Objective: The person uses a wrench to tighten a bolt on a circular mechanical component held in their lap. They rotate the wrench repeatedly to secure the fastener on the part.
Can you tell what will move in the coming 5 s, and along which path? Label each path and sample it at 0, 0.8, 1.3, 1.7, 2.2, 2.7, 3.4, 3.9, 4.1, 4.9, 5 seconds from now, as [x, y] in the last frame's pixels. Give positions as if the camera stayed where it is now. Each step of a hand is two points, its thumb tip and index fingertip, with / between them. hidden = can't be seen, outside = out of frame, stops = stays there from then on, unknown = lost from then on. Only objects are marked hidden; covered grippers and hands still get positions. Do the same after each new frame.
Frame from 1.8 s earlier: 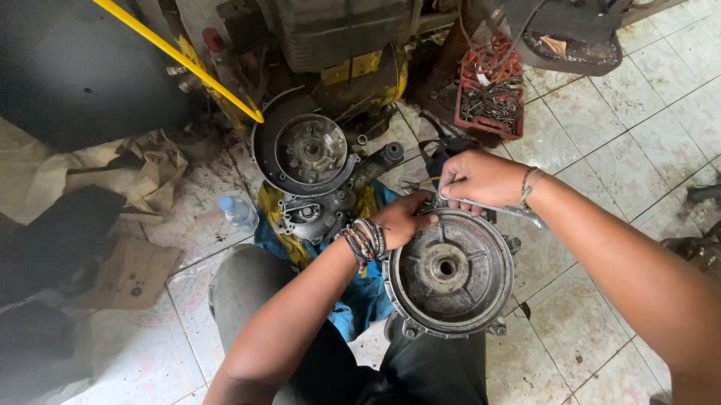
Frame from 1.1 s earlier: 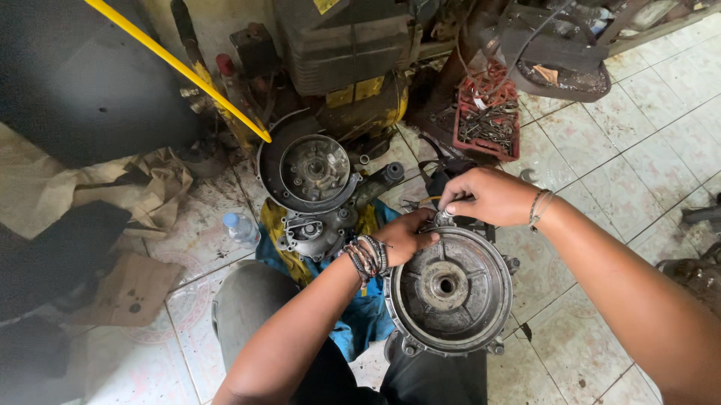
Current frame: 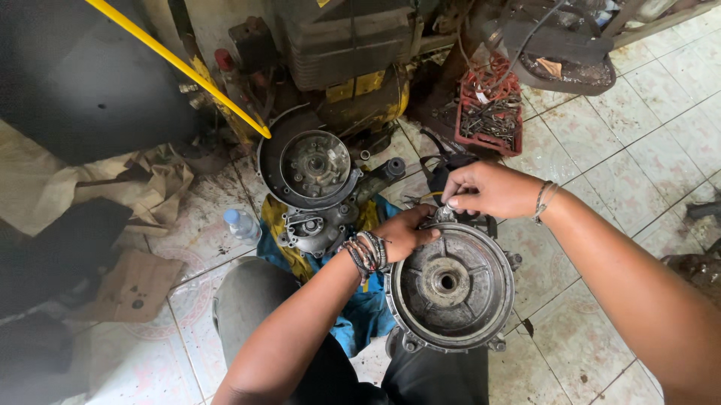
silver combination wrench: [484, 210] [489, 216] [481, 201] [485, 179] [491, 207] [498, 188] [491, 212] [492, 194] [484, 183] [489, 198] [490, 198]

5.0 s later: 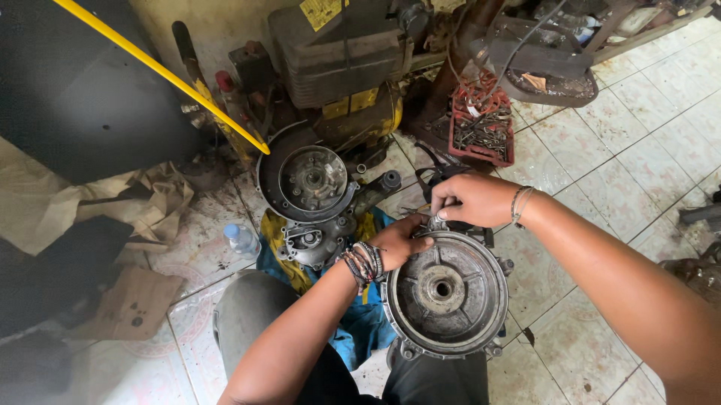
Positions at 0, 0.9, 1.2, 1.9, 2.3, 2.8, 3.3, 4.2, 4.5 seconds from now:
silver combination wrench: [479, 206] [487, 228] [478, 209] [477, 213] [478, 207] [468, 189] [480, 219] [468, 204] [484, 230]

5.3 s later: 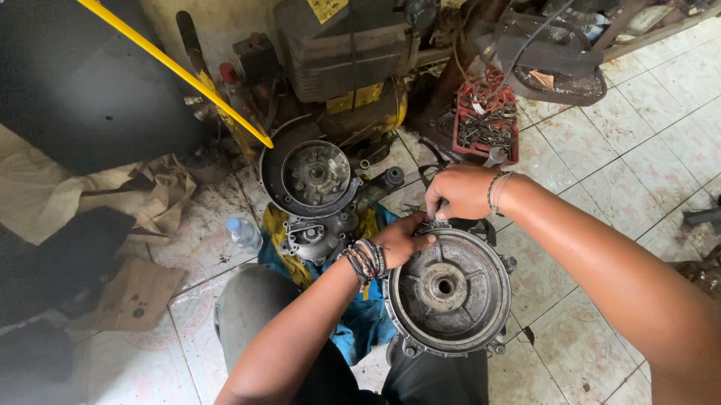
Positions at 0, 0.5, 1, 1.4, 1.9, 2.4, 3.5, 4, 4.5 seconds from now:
silver combination wrench: [471, 186] [492, 226] [481, 207] [473, 195] [484, 209] [472, 195] [479, 199] [478, 213] [484, 211]
right hand: [437, 213]/[432, 217] [442, 211]/[442, 210] [439, 213]/[437, 213] [438, 215]/[433, 217] [448, 212]/[445, 208] [434, 215]/[428, 220] [440, 217]/[438, 218] [439, 214]/[438, 215] [442, 211]/[436, 207]

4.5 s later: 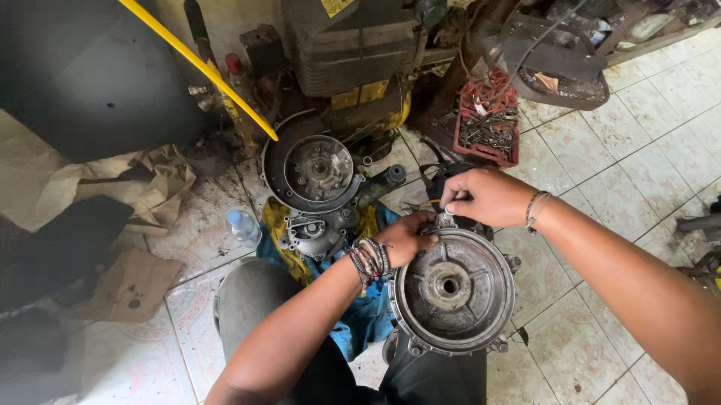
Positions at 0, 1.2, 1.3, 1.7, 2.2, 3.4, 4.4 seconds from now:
silver combination wrench: [490, 210] [498, 234] [494, 227] [483, 189] [494, 228] [489, 221] [475, 195]

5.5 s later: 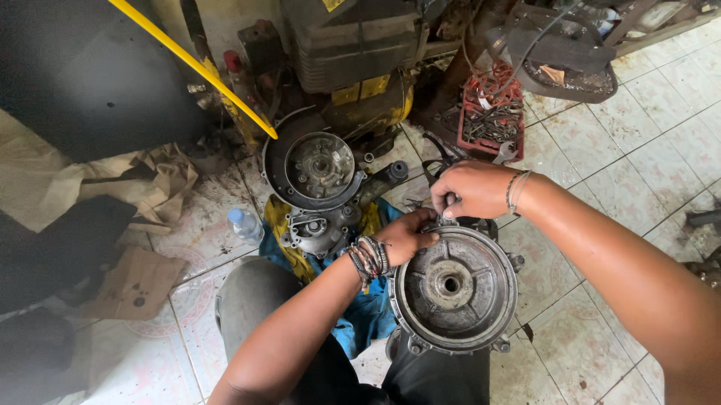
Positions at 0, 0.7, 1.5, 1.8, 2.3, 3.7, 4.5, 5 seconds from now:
silver combination wrench: [480, 182] [497, 222] [495, 198] [504, 234] [494, 196] [489, 186] [503, 227] [484, 185]

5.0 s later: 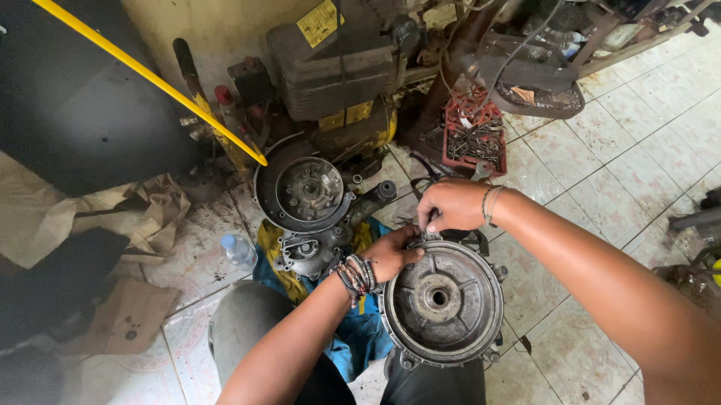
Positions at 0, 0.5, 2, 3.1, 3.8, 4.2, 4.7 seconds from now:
silver combination wrench: [461, 199] [476, 233] [473, 221] [478, 244] [462, 209] [476, 233] [470, 223]
right hand: [428, 228]/[424, 230] [434, 228]/[433, 226] [438, 221]/[437, 219] [432, 228]/[432, 223] [429, 227]/[427, 229] [429, 224]/[431, 225] [431, 222]/[429, 221]

